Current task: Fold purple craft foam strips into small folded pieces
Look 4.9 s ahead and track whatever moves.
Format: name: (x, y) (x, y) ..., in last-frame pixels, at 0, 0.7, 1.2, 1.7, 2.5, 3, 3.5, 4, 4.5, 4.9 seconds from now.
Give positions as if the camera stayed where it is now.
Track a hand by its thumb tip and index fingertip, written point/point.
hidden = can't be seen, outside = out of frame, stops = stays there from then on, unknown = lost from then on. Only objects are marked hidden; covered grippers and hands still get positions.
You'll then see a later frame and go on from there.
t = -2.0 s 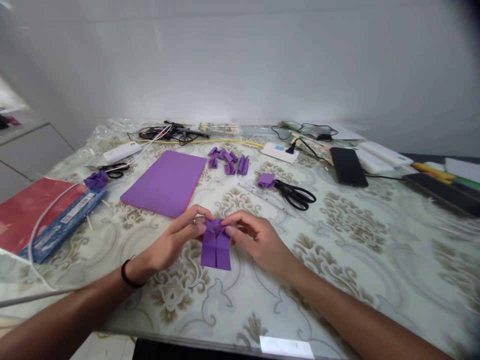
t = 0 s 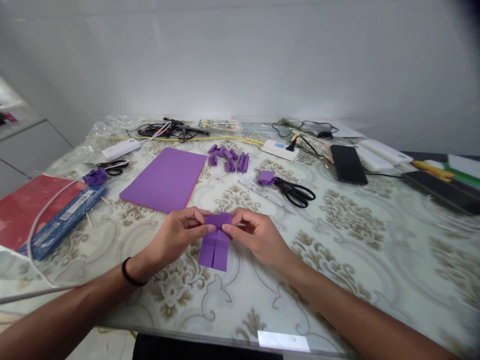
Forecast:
partly folded purple craft strip: (216, 241) (218, 241) (216, 242) (215, 239) (225, 249) (222, 241) (224, 237) (225, 243) (224, 243) (219, 241)
left hand: (214, 227)/(203, 228) (216, 228)/(202, 231) (213, 227)/(200, 230) (217, 226)/(212, 231) (218, 233)/(219, 232) (216, 233)/(218, 232) (213, 233)/(214, 238) (214, 238)/(217, 238) (217, 235)/(217, 223) (214, 224)/(205, 242)
right hand: (222, 225)/(233, 234) (222, 226)/(236, 232) (221, 225)/(230, 219) (220, 225)/(223, 215) (222, 236)/(229, 243) (221, 232)/(226, 239) (225, 227)/(222, 228) (225, 231)/(224, 238) (221, 231)/(225, 242) (225, 226)/(238, 237)

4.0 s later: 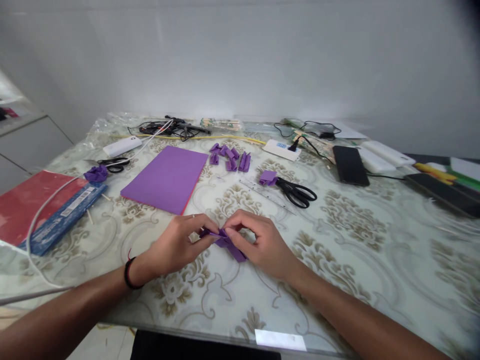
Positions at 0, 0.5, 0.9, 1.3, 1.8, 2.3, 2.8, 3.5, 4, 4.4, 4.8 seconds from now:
partly folded purple craft strip: (226, 242) (225, 242) (220, 240) (221, 247) (222, 239) (214, 221) (215, 221) (210, 220) (213, 221) (217, 229) (212, 232)
left hand: (215, 236)/(218, 237) (218, 234)/(218, 222) (215, 223)/(206, 241) (215, 226)/(205, 243) (217, 227)/(210, 243) (207, 212)/(202, 229) (208, 216)/(205, 226) (205, 214)/(204, 221) (210, 218)/(206, 213) (211, 231)/(218, 213) (206, 224)/(212, 222)
right hand: (227, 230)/(225, 236) (223, 230)/(226, 241) (227, 224)/(239, 236) (226, 226)/(241, 242) (220, 231)/(228, 237) (225, 240)/(221, 212) (235, 229)/(218, 214) (230, 230)/(220, 221) (237, 218)/(227, 220) (237, 215)/(234, 222) (225, 229)/(225, 225)

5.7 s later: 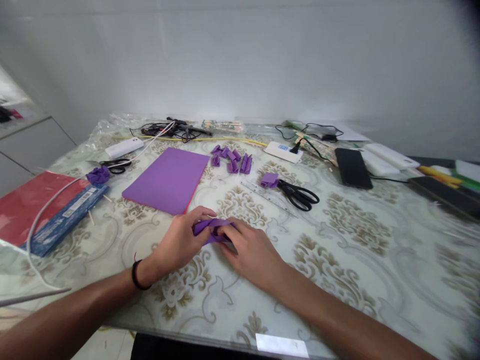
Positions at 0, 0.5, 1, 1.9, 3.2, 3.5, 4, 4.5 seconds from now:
partly folded purple craft strip: (212, 230) (208, 227) (219, 232) (228, 237) (234, 251) (234, 257) (238, 262) (236, 255)
left hand: (209, 226)/(216, 217) (209, 217)/(213, 215) (208, 228)/(212, 219) (212, 235)/(216, 224) (214, 232)/(225, 235) (231, 248)/(228, 247) (229, 246)/(225, 246) (225, 236)/(223, 243)
right hand: (221, 241)/(217, 236) (215, 245)/(212, 236) (227, 237)/(229, 228) (234, 236)/(245, 224) (231, 238)/(222, 228) (227, 240)/(228, 236) (228, 245)/(226, 244) (229, 239)/(236, 245)

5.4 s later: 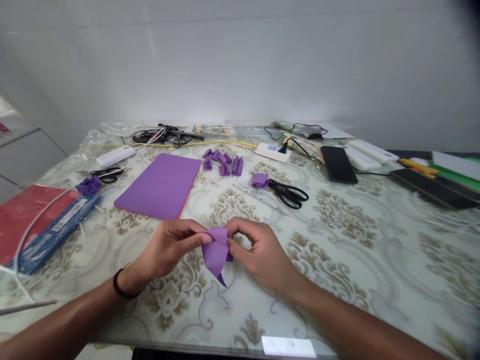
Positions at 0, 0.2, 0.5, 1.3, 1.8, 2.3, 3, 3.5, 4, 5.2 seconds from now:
partly folded purple craft strip: (217, 253) (216, 252) (215, 250) (218, 246) (216, 244) (216, 254) (212, 240) (208, 230) (209, 226) (210, 255)
left hand: (211, 237)/(211, 241) (210, 237)/(212, 239) (209, 236)/(211, 237) (210, 234)/(209, 240) (210, 237)/(213, 236) (211, 238)/(211, 245) (207, 232)/(200, 230) (204, 224)/(196, 222) (203, 226)/(200, 209) (214, 245)/(214, 245)
right hand: (220, 237)/(222, 245) (223, 235)/(220, 244) (229, 234)/(218, 245) (218, 233)/(224, 246) (219, 235)/(223, 247) (215, 240)/(229, 255) (220, 232)/(220, 230) (209, 255)/(224, 255) (214, 237)/(216, 231) (216, 246)/(224, 256)

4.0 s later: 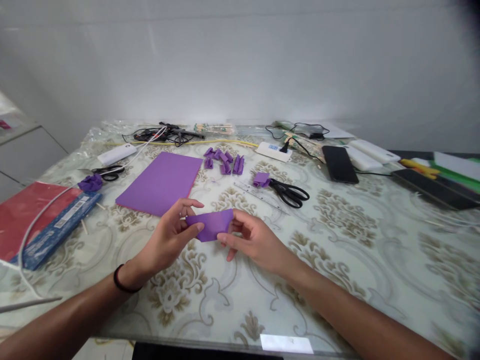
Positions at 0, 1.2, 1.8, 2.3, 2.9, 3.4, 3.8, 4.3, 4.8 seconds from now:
partly folded purple craft strip: (210, 224) (211, 252) (212, 241) (213, 231) (215, 235) (216, 240) (212, 243) (213, 241) (216, 238)
left hand: (205, 224)/(202, 207) (215, 242)/(215, 243) (207, 224)/(205, 231) (210, 224)/(205, 227) (211, 229)/(210, 250) (213, 234)/(208, 257) (210, 234)/(197, 248) (207, 228)/(192, 247) (217, 235)/(211, 246)
right hand: (216, 235)/(218, 228) (217, 243)/(225, 253) (215, 234)/(221, 245) (216, 231)/(224, 234) (220, 226)/(232, 237) (220, 225)/(228, 239) (217, 229)/(215, 234) (215, 227)/(221, 237) (217, 225)/(220, 233)

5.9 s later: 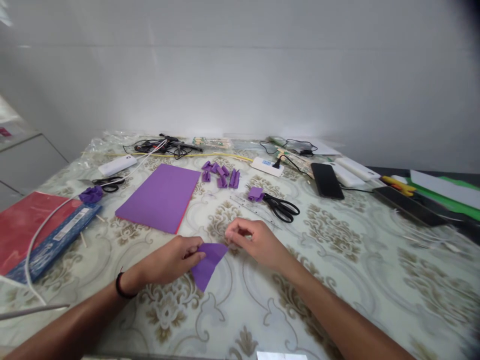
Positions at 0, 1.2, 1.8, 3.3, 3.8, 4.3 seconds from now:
partly folded purple craft strip: (208, 263) (219, 241) (218, 248) (213, 258) (212, 256) (215, 278)
left hand: (205, 254)/(191, 260) (213, 250)/(204, 263) (211, 248)/(208, 257) (208, 244)/(211, 255) (207, 244)/(210, 251) (212, 258)/(200, 278)
right hand: (226, 231)/(230, 241) (212, 245)/(215, 257) (209, 257)/(215, 266) (217, 250)/(212, 239) (216, 245)/(215, 248) (214, 255)/(218, 270)

